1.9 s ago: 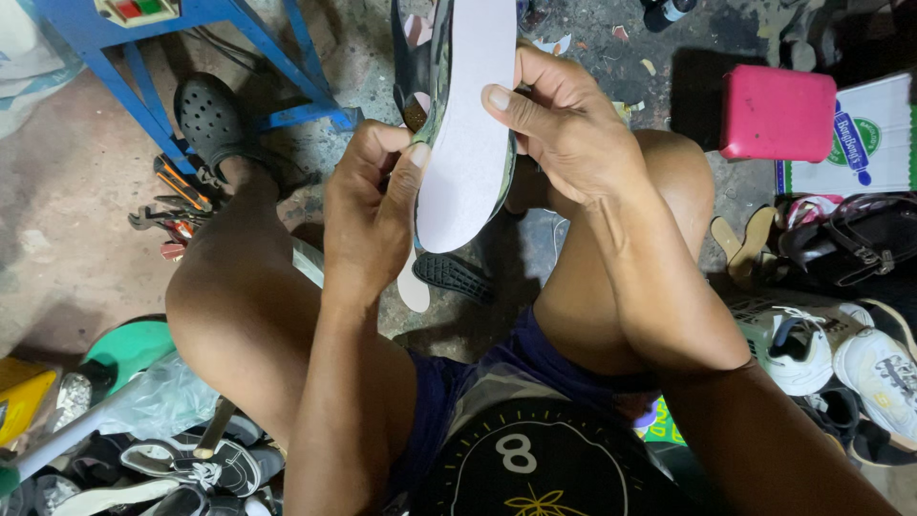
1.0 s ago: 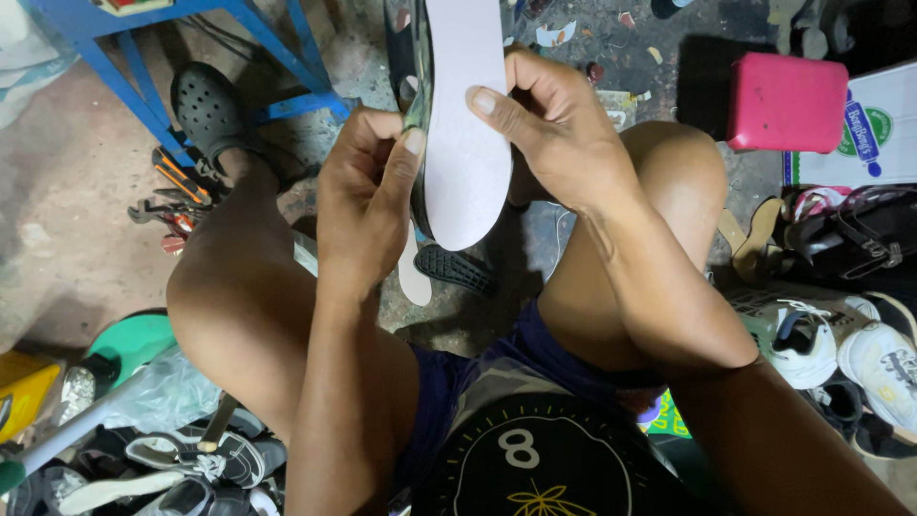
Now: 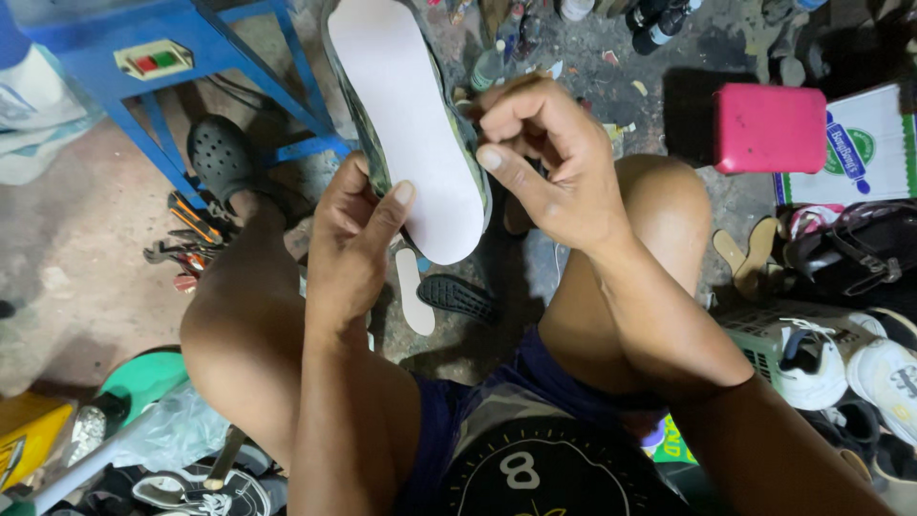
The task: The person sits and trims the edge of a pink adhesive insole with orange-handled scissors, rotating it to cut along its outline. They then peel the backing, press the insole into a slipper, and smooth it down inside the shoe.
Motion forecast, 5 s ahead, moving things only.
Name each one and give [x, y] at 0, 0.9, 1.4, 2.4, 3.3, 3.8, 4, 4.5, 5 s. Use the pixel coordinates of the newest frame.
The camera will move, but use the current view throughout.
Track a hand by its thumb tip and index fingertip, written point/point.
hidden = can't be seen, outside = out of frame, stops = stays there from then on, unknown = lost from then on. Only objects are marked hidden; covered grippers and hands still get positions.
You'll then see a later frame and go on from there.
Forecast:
pale pink insole: [410, 126] [438, 158] [432, 178] [424, 209] [427, 213] [429, 217] [428, 218] [444, 189] [442, 184]
green camouflage sandal: [401, 126] [430, 146] [427, 166] [425, 194] [432, 204] [435, 211] [434, 212] [442, 181] [442, 178]
left hand: [409, 188]/[410, 169] [454, 173]/[436, 159] [459, 152]/[354, 94] [408, 155]/[395, 136] [408, 151]/[402, 127] [416, 157]/[408, 161] [418, 159]/[412, 162] [423, 183]/[395, 150] [407, 163]/[379, 152]
right hand: [482, 150]/[493, 128] [479, 139]/[484, 141] [472, 151]/[475, 158] [469, 173]/[471, 165] [480, 140]/[464, 154] [463, 166]/[467, 163] [457, 166]/[464, 165] [476, 135]/[485, 144] [456, 143]/[474, 143]

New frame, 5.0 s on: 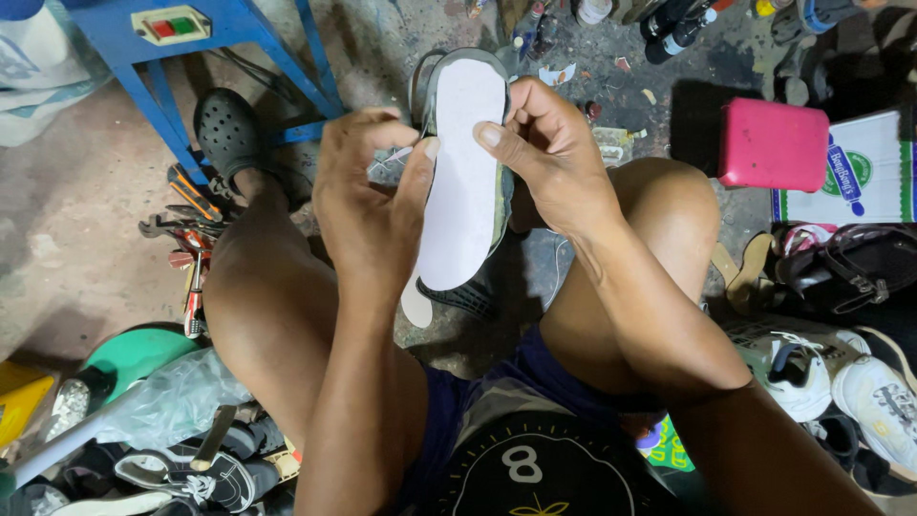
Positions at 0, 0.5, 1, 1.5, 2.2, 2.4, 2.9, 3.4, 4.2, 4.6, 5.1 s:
pale pink insole: [464, 172] [472, 180] [472, 183] [464, 199] [458, 198] [461, 197] [467, 208] [477, 210] [479, 212] [472, 216] [474, 218]
green camouflage sandal: [464, 166] [471, 171] [474, 173] [467, 188] [459, 188] [462, 186] [469, 197] [477, 199] [478, 201] stops
left hand: [431, 148]/[405, 134] [431, 144]/[429, 146] [432, 146]/[419, 116] [431, 152]/[401, 114] [427, 139]/[420, 120] [442, 149]/[401, 109] [413, 135]/[390, 104] [421, 154]/[387, 120] [447, 181]/[408, 118] [416, 151]/[394, 115] [418, 156]/[392, 122]
right hand: [480, 132]/[497, 133] [466, 137]/[490, 127] [475, 134]/[487, 119] [464, 154]/[478, 139] [459, 159]/[475, 144] [462, 155]/[484, 142] [464, 164]/[481, 152] [478, 165]/[487, 150] [480, 163]/[489, 151] [466, 168]/[492, 160] [468, 175]/[486, 164]

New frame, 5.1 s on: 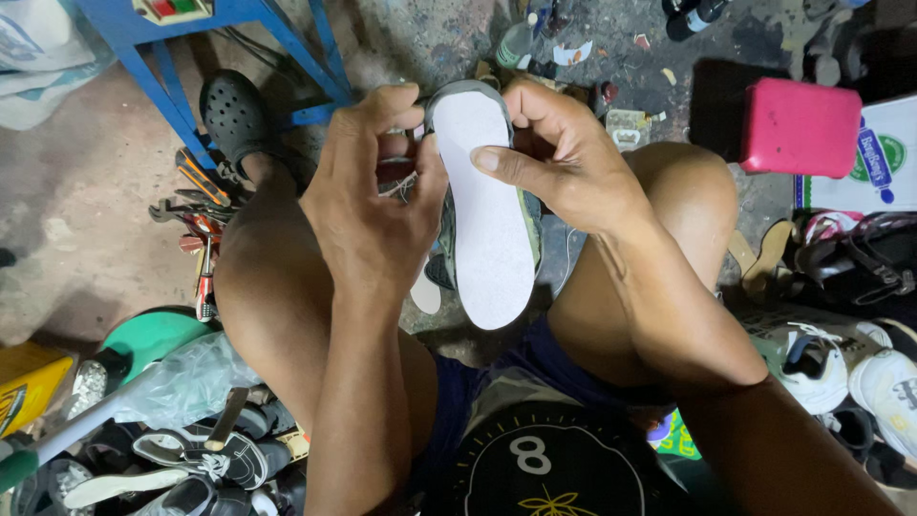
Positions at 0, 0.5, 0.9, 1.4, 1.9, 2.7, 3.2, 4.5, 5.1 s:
pale pink insole: [484, 206] [481, 207] [476, 201] [488, 218] [473, 211] [472, 212] [462, 208] [465, 244] [468, 246]
green camouflage sandal: [484, 195] [479, 194] [476, 189] [485, 207] [473, 200] [472, 197] [462, 199] [472, 229] [473, 232]
left hand: [426, 141]/[399, 105] [414, 129]/[380, 120] [399, 122]/[370, 90] [418, 149]/[398, 111] [423, 128]/[404, 90] [426, 140]/[420, 115] [433, 140]/[421, 126] [438, 149]/[438, 140] [456, 162]/[453, 153]
right hand: [478, 161]/[497, 150] [472, 161]/[492, 148] [469, 153]/[493, 142] [481, 169]/[490, 154] [470, 161]/[492, 150] [460, 163]/[484, 154] [460, 138]/[476, 124] [477, 144]/[483, 154] [494, 146]/[486, 158]

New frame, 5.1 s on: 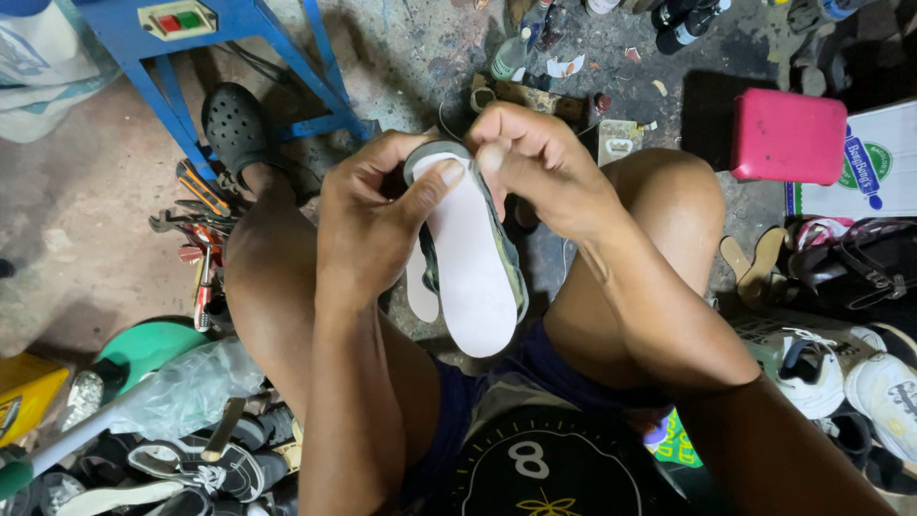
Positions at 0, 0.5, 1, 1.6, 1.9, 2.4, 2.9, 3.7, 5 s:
pale pink insole: [466, 252] [472, 256] [444, 135] outside outside [428, 22] [364, 77] [470, 127] [500, 137]
green camouflage sandal: [470, 238] [476, 244] [441, 114] outside outside [423, 22] [361, 73] [463, 117] [485, 124]
left hand: [453, 170]/[450, 161] [458, 170]/[453, 171] [325, 107]/[327, 106] [433, 114]/[421, 86] [471, 125]/[455, 100] [475, 139]/[444, 121] [364, 112]/[351, 101] [472, 147]/[457, 99] [497, 158]/[472, 140]
right hand: [489, 155]/[482, 166] [471, 156]/[486, 174] [579, 63]/[567, 57] [487, 105]/[490, 81] [503, 89]/[520, 72] [497, 105]/[511, 94] [458, 165]/[471, 149] [505, 151]/[534, 82] [552, 90]/[562, 71]

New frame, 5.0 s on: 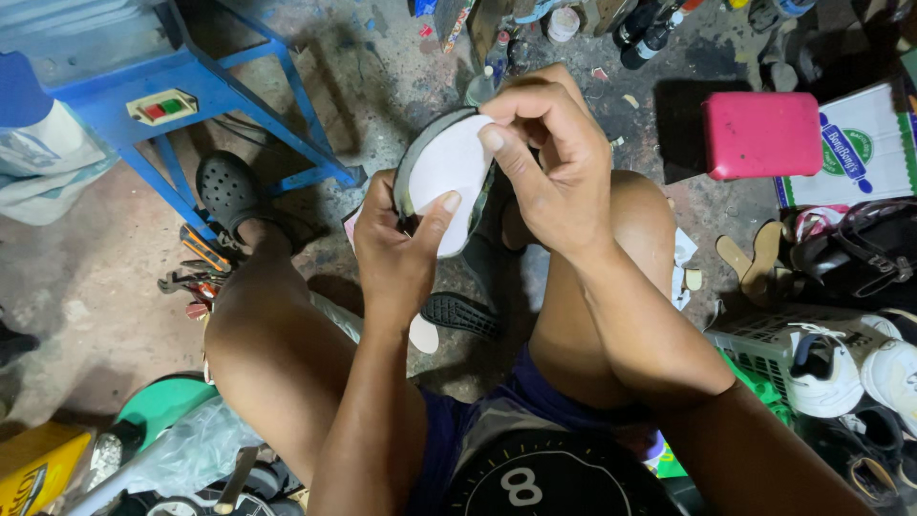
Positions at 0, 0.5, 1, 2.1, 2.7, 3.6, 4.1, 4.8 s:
pale pink insole: [449, 179] [453, 266] [471, 295] [561, 271] [605, 295] [727, 443] [834, 429] [818, 430]
green camouflage sandal: [433, 169] [431, 231] [447, 266] [392, 219] [379, 195] [425, 234] [405, 249] [405, 249]
left hand: [452, 197]/[428, 183] [451, 275]/[416, 248] [459, 308]/[405, 270] [315, 207]/[304, 181] [295, 170]/[290, 161] [392, 203]/[391, 186] [395, 182]/[342, 154] [391, 187]/[375, 164]
right hand: [485, 134]/[490, 117] [510, 239]/[504, 245] [515, 271]/[509, 269] [639, 242]/[631, 231] [603, 204]/[566, 226] [807, 365]/[744, 429] [575, 138]/[527, 167] [581, 147]/[538, 177]

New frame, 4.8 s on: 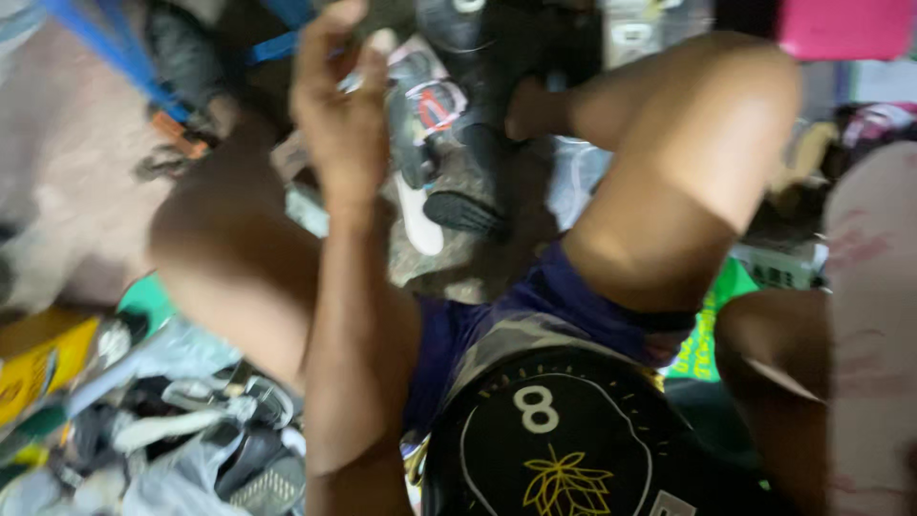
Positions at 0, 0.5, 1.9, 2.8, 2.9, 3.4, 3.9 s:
pale pink insole: [877, 344] [640, 128] [201, 40] outside outside outside outside
left hand: [383, 41]/[361, 7] [582, 198]/[581, 169] [222, 67]/[243, 41] [189, 72]/outside [261, 68]/[343, 24] [511, 36]/outside [208, 326]/[211, 315]
right hand: outside/[577, 23] outside/[663, 51] unknown

